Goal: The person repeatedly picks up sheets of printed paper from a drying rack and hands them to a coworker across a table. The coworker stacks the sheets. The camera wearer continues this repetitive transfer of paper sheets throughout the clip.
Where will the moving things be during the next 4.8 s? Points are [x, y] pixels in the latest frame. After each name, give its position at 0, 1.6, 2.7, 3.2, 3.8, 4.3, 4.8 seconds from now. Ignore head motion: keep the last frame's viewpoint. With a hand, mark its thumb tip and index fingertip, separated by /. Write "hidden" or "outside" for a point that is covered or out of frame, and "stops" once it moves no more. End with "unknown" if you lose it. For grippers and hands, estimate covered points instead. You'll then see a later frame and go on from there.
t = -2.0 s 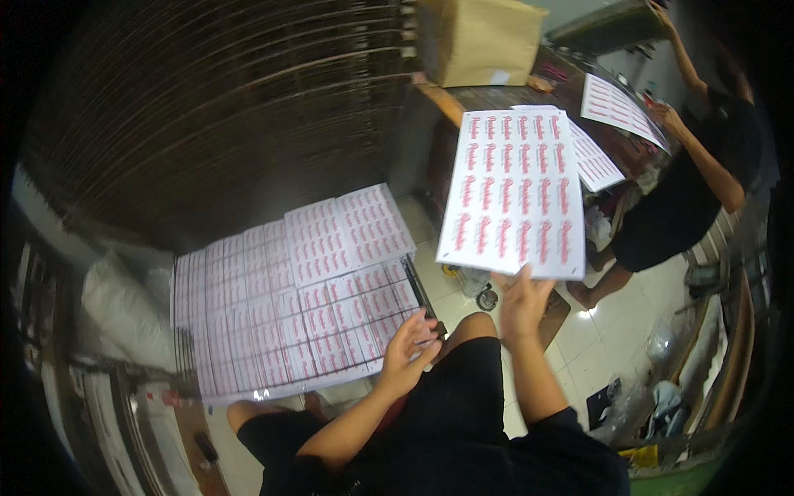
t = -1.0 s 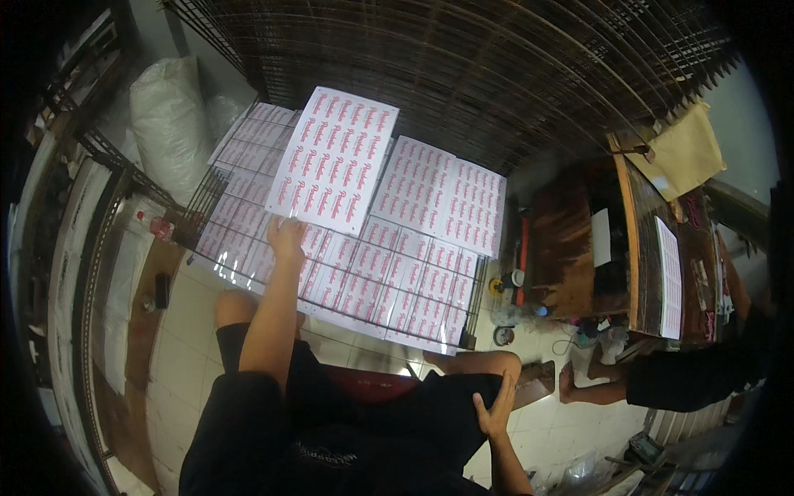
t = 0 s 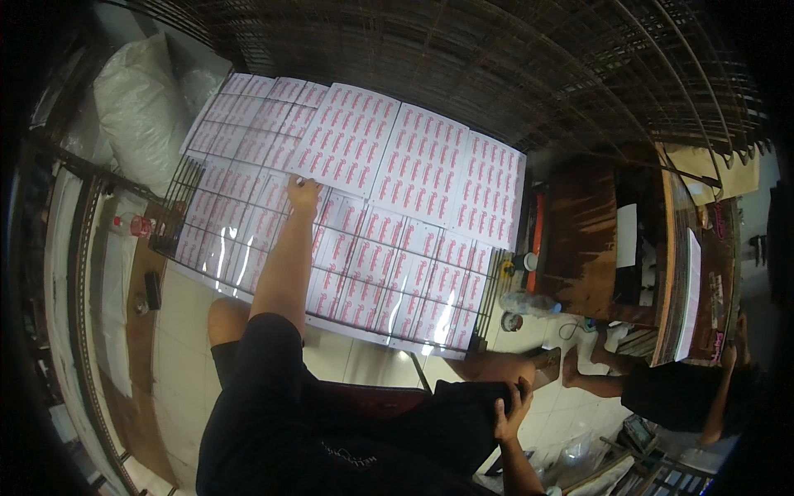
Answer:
white sheet with red printed logos: hidden hidden hidden [671, 345] [669, 329] [648, 320] [614, 311]
left hand: [312, 179]/[304, 172] [317, 185]/[297, 178] [316, 188]/[297, 182] [306, 193]/[297, 182] [296, 309]/[305, 283] [444, 412]/[458, 381] [504, 396]/[501, 364]
right hand: [498, 400]/[510, 383] [497, 401]/[510, 384] [496, 406]/[508, 390] [604, 389]/[595, 373] [674, 390]/[670, 376] [612, 410]/[625, 395] [501, 412]/[531, 387]

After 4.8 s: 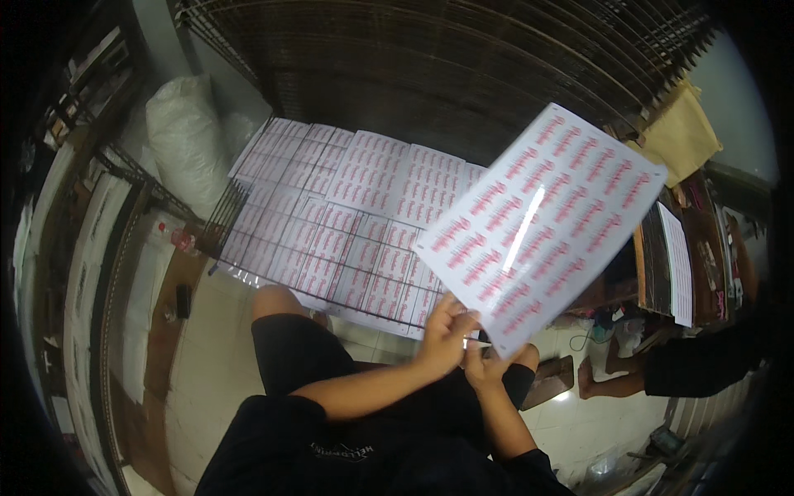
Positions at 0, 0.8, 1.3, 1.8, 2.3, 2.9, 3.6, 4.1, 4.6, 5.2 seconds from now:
white sheet with red printed logos: [542, 226] [309, 168] [321, 163] [325, 163] stops
white sheet with red printed logos: hidden hidden hidden hidden hidden hidden [745, 254] [745, 254] [677, 271] [534, 247]
left hand: [473, 311]/[468, 285] [299, 197]/[294, 192] [310, 191]/[303, 187] [313, 193]/[305, 190] [313, 195]/[304, 197] [343, 195]/[342, 188] [384, 335]/[382, 322] [385, 331]/[382, 316] [391, 333]/[389, 319] [481, 338]/[483, 321]
right hand: [480, 341]/[505, 318] [511, 376]/[525, 364] [516, 374]/[526, 363] [517, 373]/[527, 363] [518, 374]/[528, 364] [499, 371]/[514, 361] [673, 343]/[674, 338] [714, 349]/[697, 323] [678, 309]/[680, 301] [493, 334]/[490, 318]

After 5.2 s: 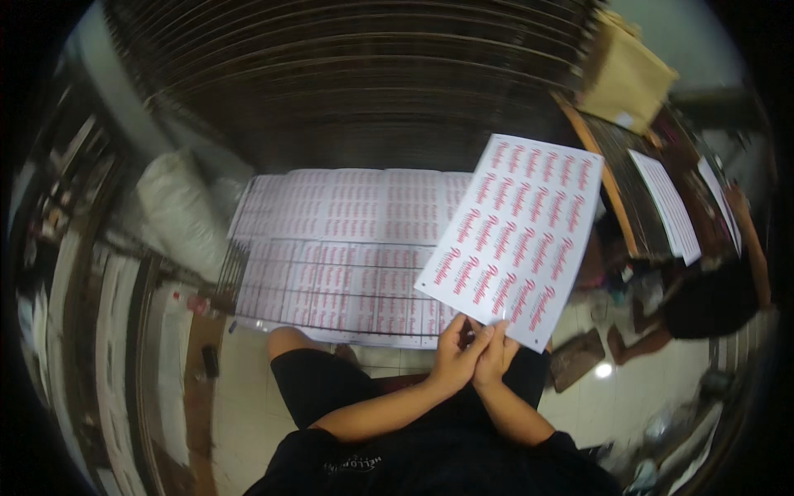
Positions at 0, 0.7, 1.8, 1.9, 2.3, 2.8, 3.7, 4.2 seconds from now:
white sheet with red printed logos: [517, 236] [257, 225] [257, 204] stops
left hand: [491, 330]/[488, 314] [254, 280]/[250, 274] [244, 235]/[238, 234] [246, 231]/[241, 230] [249, 236]/[246, 234] [260, 240]/[249, 238] [408, 379]/[412, 355] [402, 338]/[389, 308]
right hand: [501, 324]/[494, 310] [538, 361]/[548, 350] [547, 352]/[559, 341] [548, 352]/[561, 343] [548, 348]/[560, 341] [547, 350]/[556, 343] [525, 360]/[537, 352] [510, 388]/[523, 343]

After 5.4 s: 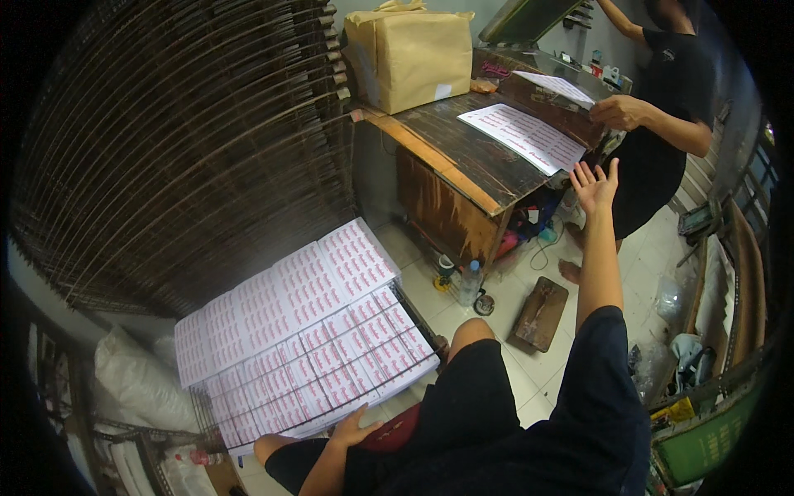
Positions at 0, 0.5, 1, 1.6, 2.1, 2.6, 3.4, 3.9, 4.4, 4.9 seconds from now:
white sheet with red printed logos: [555, 87] [510, 155] [466, 191] [381, 337] [381, 332] [383, 334] stops
left hand: [382, 425]/[364, 405] [379, 422]/[361, 402] [377, 416]/[361, 401] [371, 408]/[358, 396] [372, 409]/[359, 398] [372, 412]/[358, 401] [372, 412]/[357, 400] [380, 413]/[366, 399] stops
right hand: [615, 159]/[595, 166] [573, 158]/[560, 163] [530, 227]/[524, 219] [419, 356]/[421, 345] [416, 355]/[419, 344] [415, 354]/[418, 347] [415, 358]/[426, 362] [475, 364]/[478, 349] [469, 361]/[471, 348] [469, 361]/[472, 348]

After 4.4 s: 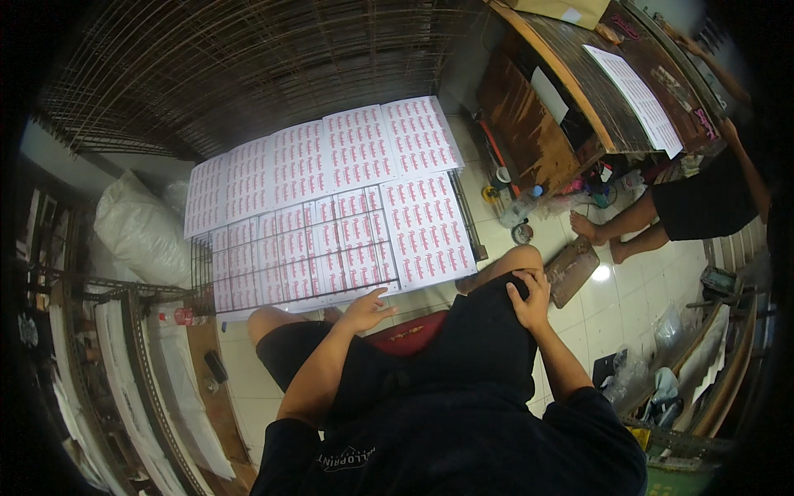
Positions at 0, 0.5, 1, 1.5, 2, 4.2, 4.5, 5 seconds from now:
white sheet with red printed logos: hidden hidden hidden [694, 90] [638, 104] [354, 249] stops
left hand: [396, 311]/[384, 290] [395, 309]/[382, 288] [389, 305]/[375, 286] [383, 303]/[369, 286] [382, 303]/[368, 286] [361, 301]/[350, 292] stops
right hand: [511, 286]/[517, 274] [511, 286]/[518, 274] [606, 212]/[606, 206] [702, 182]/[672, 175] [670, 142]/[657, 134] [523, 277]/[525, 270] stops

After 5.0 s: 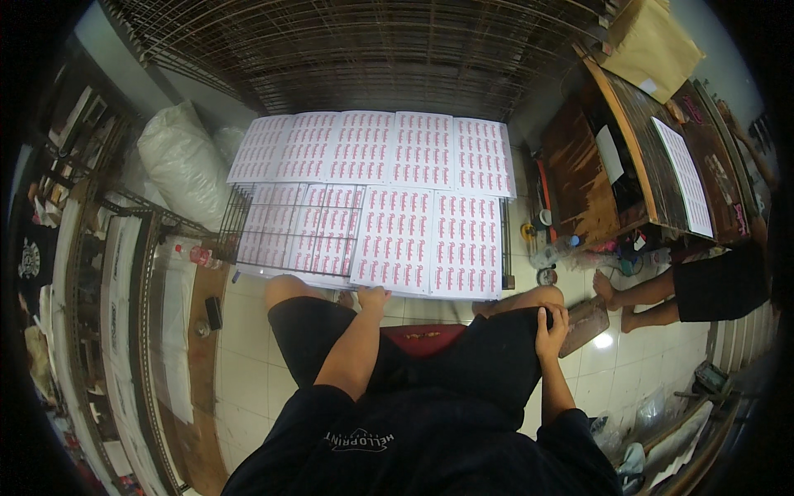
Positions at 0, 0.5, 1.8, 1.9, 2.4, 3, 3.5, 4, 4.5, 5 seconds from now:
white sheet with red printed logos: hidden hidden hidden hidden hidden [733, 209] [579, 181] [382, 174] [323, 230] [326, 232]
left hand: [382, 288]/[370, 279] [383, 287]/[371, 282] [358, 260]/[347, 276] [364, 261]/[358, 274] [375, 269]/[358, 263] [387, 271]/[377, 263] [513, 276]/[508, 250] [361, 252]/[355, 242] [317, 271]/[306, 270] [324, 276]/[312, 271]
right hand: [543, 309]/[546, 305] [542, 310]/[546, 305] [596, 297]/[583, 279] [642, 288]/[630, 267] [734, 267]/[712, 252] [688, 227]/[686, 218] [537, 268]/[539, 254] [503, 308]/[515, 281] [543, 302]/[552, 292] [548, 302]/[553, 295]

